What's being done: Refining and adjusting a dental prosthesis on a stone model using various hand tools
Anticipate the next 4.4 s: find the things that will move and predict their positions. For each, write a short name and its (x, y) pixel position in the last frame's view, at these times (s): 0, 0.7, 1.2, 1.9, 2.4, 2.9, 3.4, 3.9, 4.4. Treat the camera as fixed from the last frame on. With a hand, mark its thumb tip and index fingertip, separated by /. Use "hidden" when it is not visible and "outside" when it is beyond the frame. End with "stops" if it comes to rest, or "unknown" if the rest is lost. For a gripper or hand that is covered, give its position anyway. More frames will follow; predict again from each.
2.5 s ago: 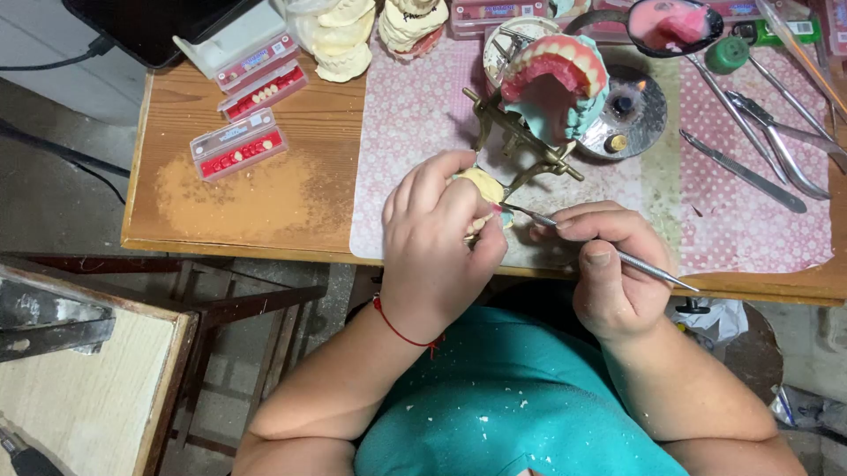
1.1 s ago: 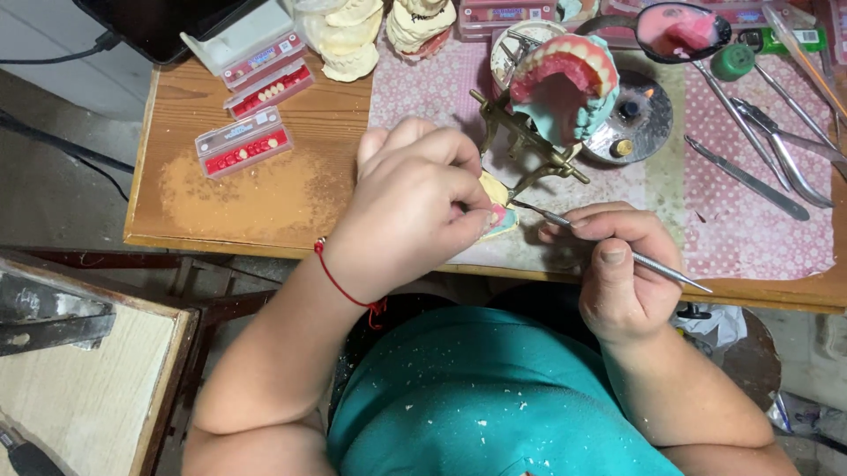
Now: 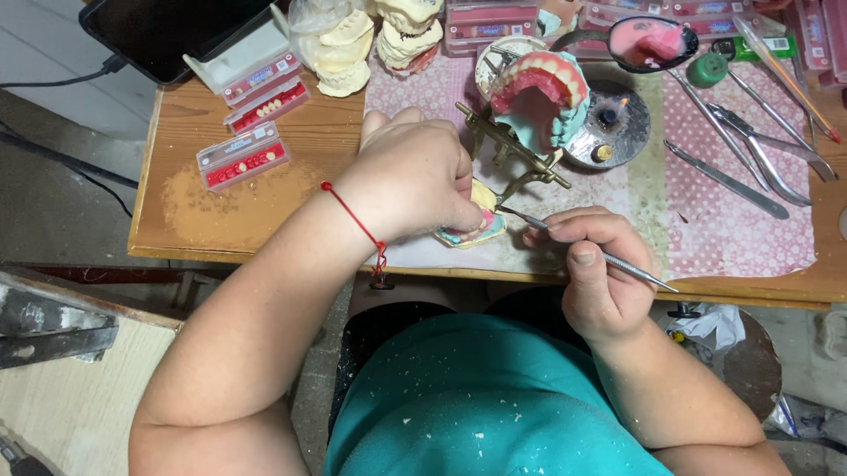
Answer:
metal wax spatula: (586, 249) (591, 245) (600, 243) (623, 243) (620, 251) (590, 249) (583, 252) (584, 249) (586, 246)
left hand: (471, 219)/(453, 213) (476, 210)/(460, 205) (410, 91)/(445, 109) (631, 43)/(644, 40) outside (488, 222)/(477, 225) (486, 226)/(470, 226) (481, 229)/(469, 230) (489, 231)/(472, 224)
right hand: (588, 243)/(562, 234) (598, 240)/(568, 230) (600, 242)/(571, 228) (623, 241)/(588, 230) (622, 256)/(578, 231) (587, 250)/(558, 235) (577, 250)/(551, 239) (578, 246)/(551, 237) (581, 239)/(555, 230)

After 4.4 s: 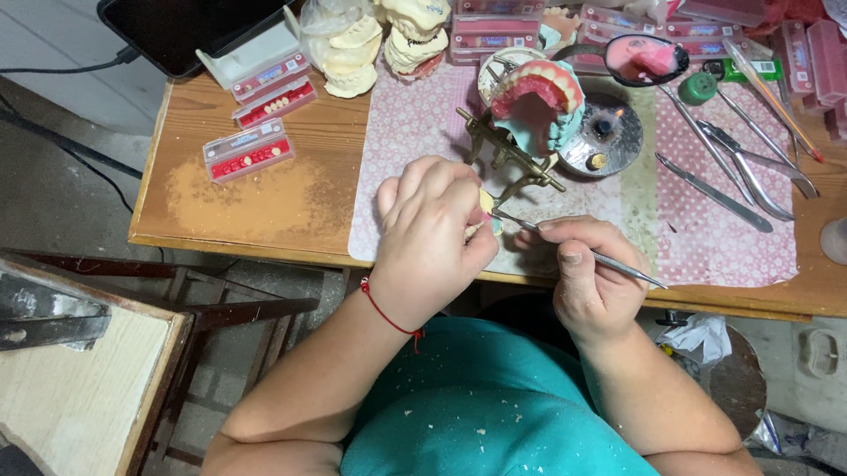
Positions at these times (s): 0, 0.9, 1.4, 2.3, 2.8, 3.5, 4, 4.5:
metal wax spatula: (577, 249) (486, 201) (481, 202) (472, 202) (542, 227) (703, 214) (715, 212) (715, 212)
brass articulator with denture models: (486, 197) (470, 189) (462, 188) (465, 190) (474, 195) (487, 195) (486, 184) (476, 197)
left hand: (484, 233)/(469, 224) (471, 259)/(438, 213) (471, 253)/(432, 216) (464, 256)/(431, 212) (460, 256)/(434, 217) (620, 28)/(561, 107) (538, 140)/(551, 114) (476, 182)/(476, 142)
right hand: (572, 241)/(548, 233) (475, 232)/(475, 226) (490, 225)/(467, 220) (479, 232)/(453, 216) (531, 236)/(524, 238) (698, 237)/(686, 230) (475, 254)/(512, 214) (485, 260)/(511, 213)

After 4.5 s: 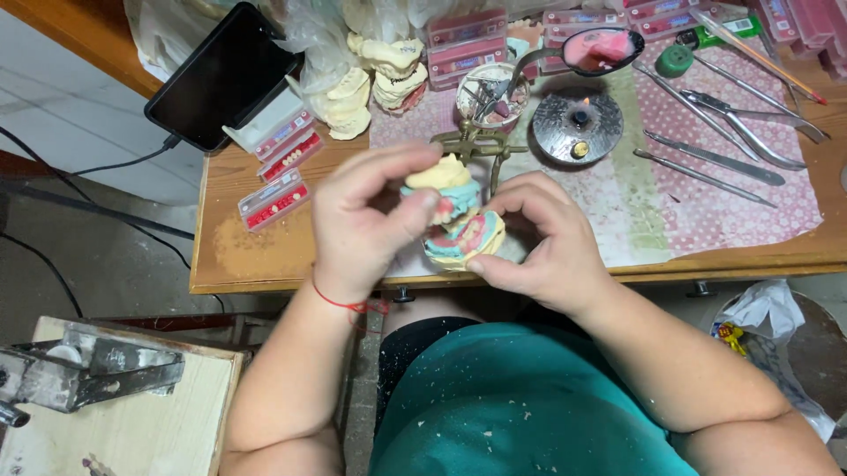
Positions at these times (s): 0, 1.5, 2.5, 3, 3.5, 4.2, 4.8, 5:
brass articulator with denture models: (459, 205) (472, 219) (464, 229) (461, 228) (461, 229) (457, 222) (457, 230) (441, 233)
left hand: (436, 193)/(432, 159) (503, 248)/(456, 189) (495, 252)/(453, 202) (493, 249)/(452, 200) (494, 251)/(454, 200) (483, 242)/(446, 185) (468, 299)/(458, 180) (469, 291)/(423, 194)
right hand: (470, 260)/(486, 214) (473, 288)/(496, 220) (473, 288)/(492, 232) (467, 280)/(490, 231) (466, 277)/(487, 233) (485, 264)/(531, 224) (485, 277)/(524, 228) (492, 285)/(517, 221)

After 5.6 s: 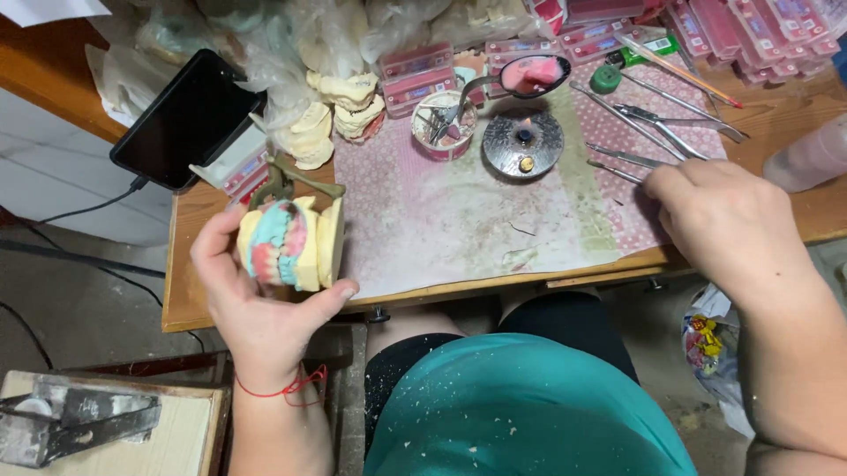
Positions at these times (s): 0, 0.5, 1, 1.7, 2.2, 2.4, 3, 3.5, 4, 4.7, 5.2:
metal wax spatula: (641, 181) (664, 145) (608, 130) (615, 89) (599, 124) (599, 124) (539, 172) (533, 172) (609, 91) (558, 172) (535, 188)
brass articulator with denture models: (288, 235) (394, 214) (420, 175) (431, 180) stops
left hand: (349, 287)/(239, 219) (433, 270)/(365, 166) (465, 232)/(384, 145) (472, 235)/(399, 163) (474, 236)/(400, 166) (475, 236)/(406, 167) (471, 229)/(407, 160) (475, 230)/(407, 161) stops
right hand: (671, 201)/(665, 194) (625, 132)/(598, 120) (623, 117)/(581, 119) (635, 75)/(607, 83) (628, 109)/(600, 118) (627, 110)/(599, 118) (567, 158)/(541, 169) (559, 165)/(538, 170) (636, 74)/(608, 83) (592, 166)/(562, 171) (555, 195)/(524, 190)

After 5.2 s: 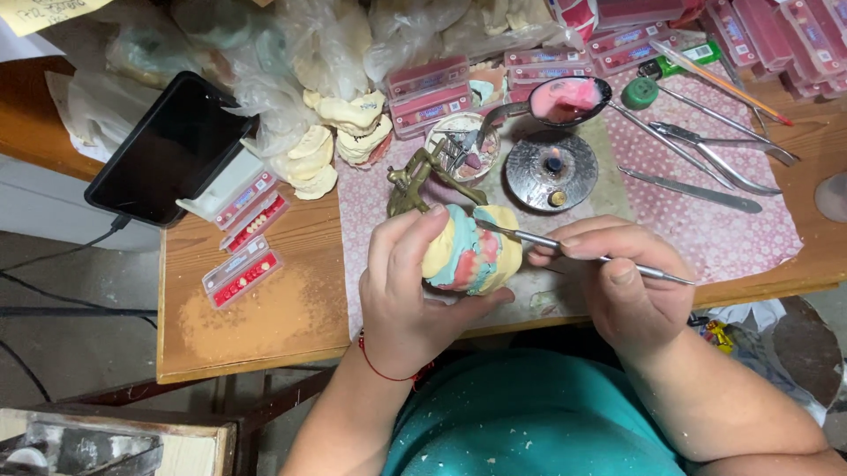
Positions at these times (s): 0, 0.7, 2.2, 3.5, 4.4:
metal wax spatula: (586, 254) (594, 261) (622, 222) (583, 276) (574, 309)
right hand: (614, 268)/(571, 252) (619, 272)/(577, 256) (665, 218)/(629, 221) (615, 310)/(569, 271) (594, 364)/(566, 311)

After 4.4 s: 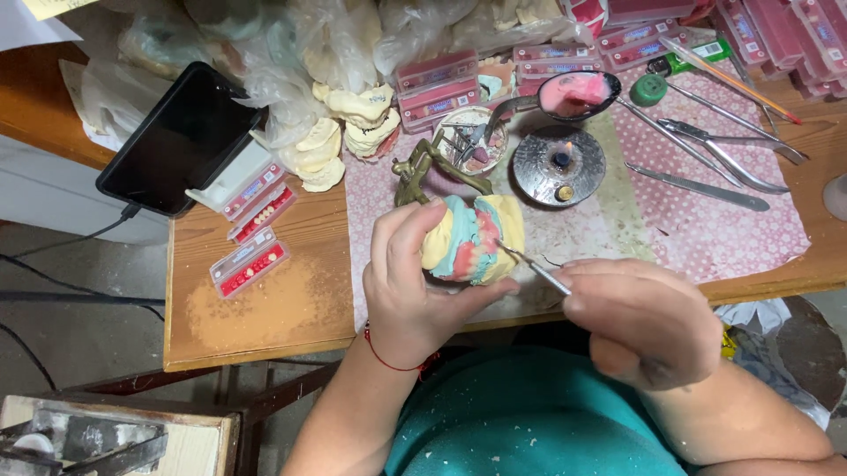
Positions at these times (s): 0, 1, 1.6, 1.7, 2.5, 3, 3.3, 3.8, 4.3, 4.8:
metal wax spatula: (582, 301) (668, 177) (656, 204) (630, 228) (591, 242) (593, 235) (592, 249) (589, 287) (582, 298) (583, 299)
right hand: (601, 356)/(573, 304) (685, 160)/(648, 164) (683, 196)/(643, 194) (661, 230)/(625, 218) (621, 248)/(590, 237) (625, 237)/(586, 229) (631, 260)/(577, 245) (626, 328)/(576, 286) (610, 343)/(565, 295) (604, 345)/(568, 297)

